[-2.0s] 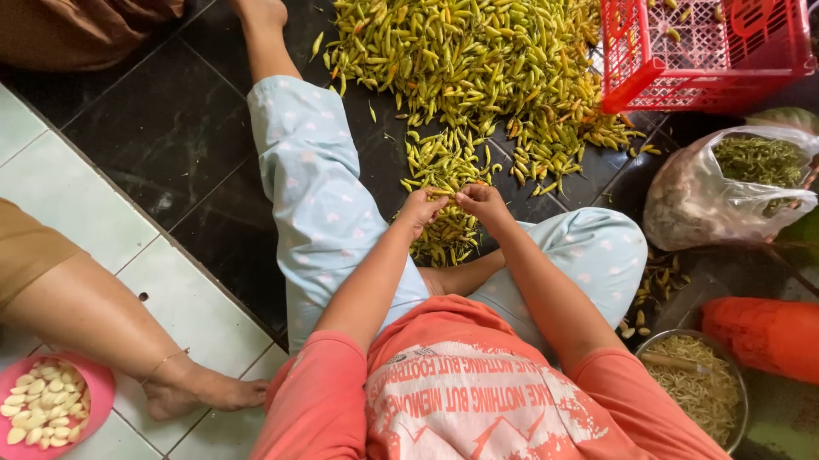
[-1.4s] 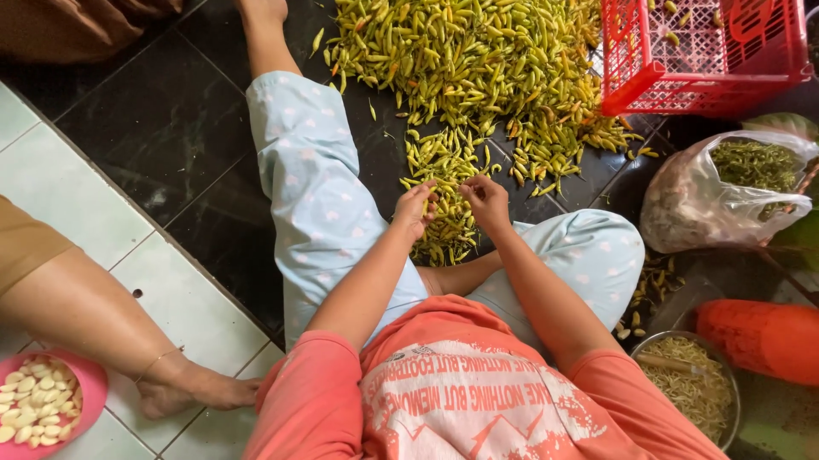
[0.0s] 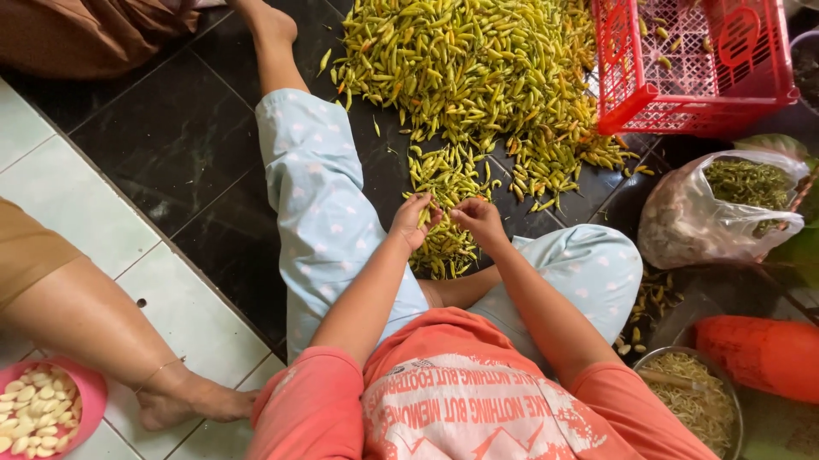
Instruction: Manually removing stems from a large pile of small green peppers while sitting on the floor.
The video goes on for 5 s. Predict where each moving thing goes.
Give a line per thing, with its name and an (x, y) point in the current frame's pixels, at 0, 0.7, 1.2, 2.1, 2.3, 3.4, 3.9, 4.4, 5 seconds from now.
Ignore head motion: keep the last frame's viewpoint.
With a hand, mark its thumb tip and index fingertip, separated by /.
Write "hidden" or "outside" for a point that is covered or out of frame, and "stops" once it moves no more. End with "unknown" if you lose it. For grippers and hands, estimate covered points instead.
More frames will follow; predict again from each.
handful of small green peppers: (425, 216) (441, 213) (437, 228) (426, 223) (425, 221) hidden hidden hidden hidden
left hand: (428, 192)/(429, 195) (459, 222)/(454, 210) (445, 213)/(445, 205) (391, 202)/(430, 192) (406, 201)/(437, 194) (379, 195)/(377, 197) (407, 212)/(405, 219) (437, 222)/(434, 210) (461, 229)/(441, 222)
right hand: (450, 213)/(453, 212) (456, 210)/(461, 210) (477, 202)/(476, 193) (463, 216)/(443, 211) (458, 213)/(436, 211) (617, 100)/(624, 102) (424, 267)/(419, 245) (484, 215)/(484, 210) (554, 223)/(552, 215)

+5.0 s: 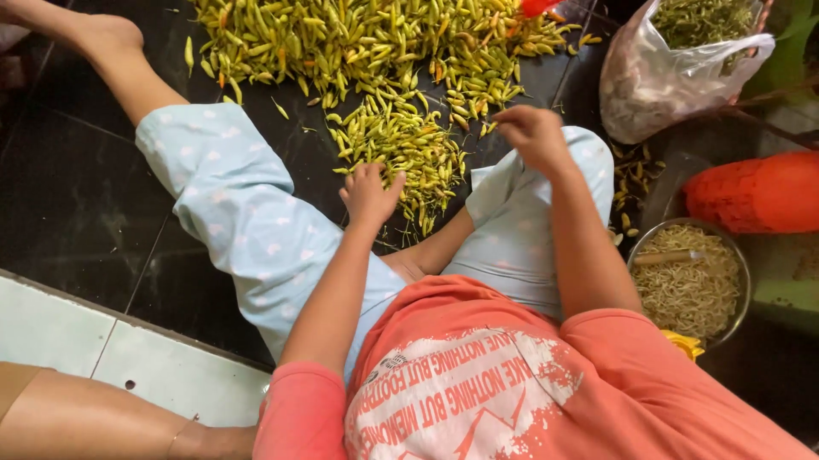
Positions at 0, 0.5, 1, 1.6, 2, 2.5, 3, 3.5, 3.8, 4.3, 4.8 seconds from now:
left hand: (403, 173)/(382, 169) (406, 147)/(396, 132) (406, 182)/(395, 167) (400, 170)/(394, 161) (351, 157)/(349, 150) (347, 169)/(348, 166) (365, 161)/(367, 162) (389, 177)/(384, 171) (331, 156)/(336, 148) (356, 158)/(363, 162) (371, 160)/(366, 162)
right hand: (500, 132)/(496, 122) (561, 131)/(562, 110) (440, 147)/(437, 142) (399, 158)/(402, 155) (599, 105)/(600, 99) (390, 189)/(392, 177) (367, 180)/(362, 178) (385, 169)/(385, 170) (411, 141)/(405, 126) (390, 161)/(393, 156) (389, 165)/(392, 160)

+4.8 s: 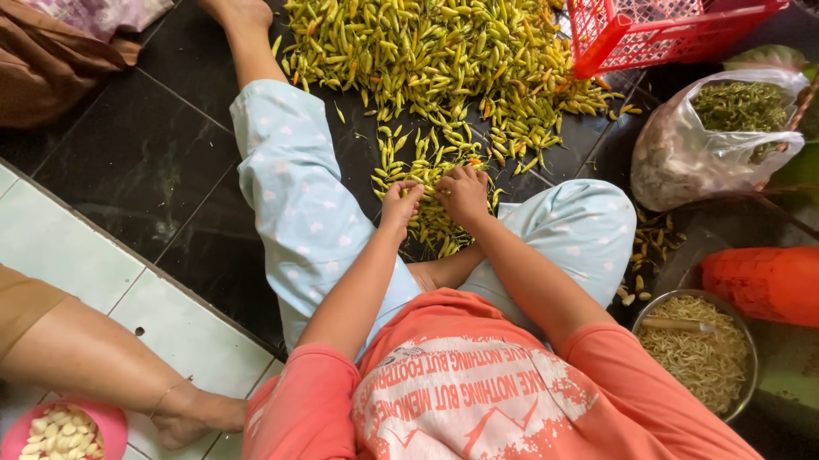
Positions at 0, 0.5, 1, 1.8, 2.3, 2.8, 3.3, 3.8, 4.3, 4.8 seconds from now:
handful of small green peppers: hidden hidden hidden (401, 195) (410, 197) (419, 198) (397, 194) (401, 196) (405, 198) (408, 200)
left hand: (422, 187)/(417, 188) (425, 184)/(422, 188) (419, 181)/(417, 185) (384, 170)/(395, 181) (386, 180)/(383, 182) (430, 186)/(425, 186) (395, 179)/(388, 165) (432, 183)/(427, 185) (436, 210)/(435, 205) (415, 182)/(412, 183)
right hand: (437, 195)/(441, 191) (432, 194)/(436, 192) (444, 182)/(447, 187) (470, 179)/(486, 164) (450, 206)/(450, 197) (437, 193)/(438, 193) (425, 197)/(437, 195) (432, 185)/(436, 181) (441, 197)/(443, 201) (441, 204)/(440, 195)

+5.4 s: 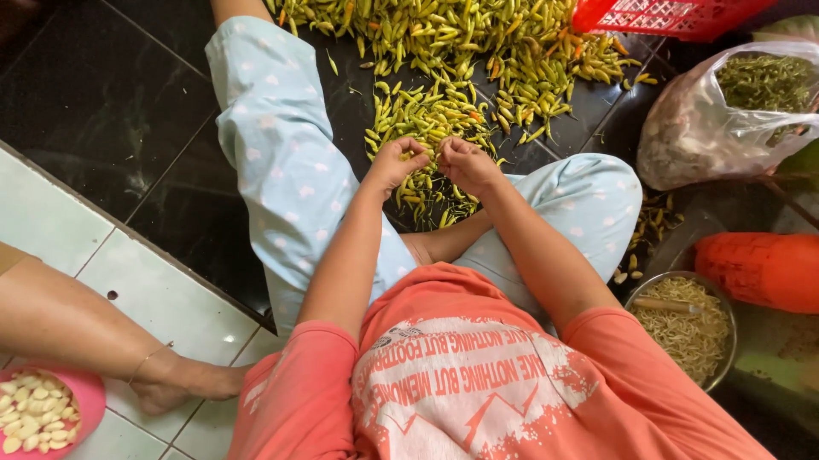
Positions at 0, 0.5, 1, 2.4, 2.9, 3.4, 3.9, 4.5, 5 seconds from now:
handful of small green peppers: (399, 164) (396, 164) (416, 160) hidden (396, 166) (409, 163) (387, 152) (408, 170) (389, 151)
left hand: (432, 156)/(427, 152) (395, 136)/(392, 141) (439, 160)/(433, 153) (407, 146)/(408, 155) (389, 135)/(394, 148) (425, 143)/(420, 146) (378, 125)/(387, 125) (414, 138)/(412, 143) (374, 120)/(387, 131)
right hand: (442, 143)/(441, 146) (431, 176)/(434, 172) (436, 150)/(439, 148) (421, 181)/(424, 180) (426, 170)/(426, 166) (431, 144)/(433, 145) (426, 162)/(424, 164) (429, 145)/(431, 155) (448, 169)/(448, 140)

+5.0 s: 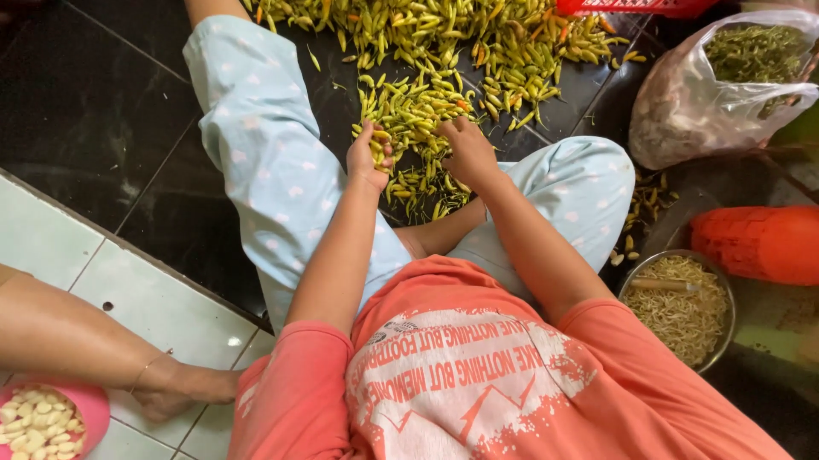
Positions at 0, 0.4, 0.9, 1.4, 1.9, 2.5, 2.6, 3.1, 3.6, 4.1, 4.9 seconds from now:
handful of small green peppers: (380, 148) (393, 149) (400, 138) (398, 154) (392, 174) (405, 160) (406, 159) (414, 155) (390, 163) (412, 168) (395, 149)
left hand: (364, 117)/(377, 128) (375, 121)/(390, 132) (383, 108)/(400, 118) (388, 126)/(398, 126) (392, 145)/(392, 141) (424, 152)/(417, 148) (425, 150)/(420, 149) (433, 158)/(424, 155) (386, 135)/(390, 138) (419, 142)/(422, 143) (409, 143)/(409, 145)
right hand: (441, 163)/(440, 134) (439, 176)/(452, 157) (454, 164)/(446, 162) (435, 192)/(429, 189) (435, 180)/(440, 167) (433, 161)/(432, 141) (429, 158)/(433, 148) (430, 153)/(431, 153) (425, 130)/(422, 122) (432, 142)/(437, 136) (452, 132)/(455, 132)

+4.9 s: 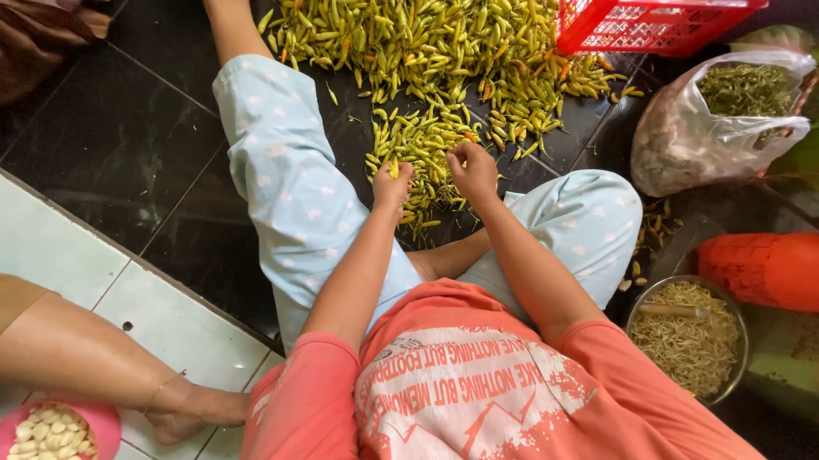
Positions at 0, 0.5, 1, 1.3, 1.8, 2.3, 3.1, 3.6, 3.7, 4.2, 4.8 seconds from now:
handful of small green peppers: (395, 171) (402, 187) (397, 183) (425, 178) hidden hidden hidden hidden hidden hidden hidden
left hand: (409, 165)/(409, 167) (405, 157)/(405, 160) (394, 153)/(402, 156) (437, 170)/(439, 171) (445, 188)/(461, 176) (347, 146)/(357, 138) (423, 160)/(422, 164) (421, 172)/(421, 166) (407, 166)/(408, 158) (429, 160)/(430, 161) (433, 185)/(430, 175)
right hand: (449, 155)/(451, 155) (436, 169)/(441, 167) (426, 167)/(423, 170) (439, 157)/(413, 161) (454, 160)/(441, 162) outside (429, 164)/(434, 170) (437, 150)/(440, 151) (438, 141)/(428, 136) (430, 161)/(433, 162) (435, 170)/(437, 177)

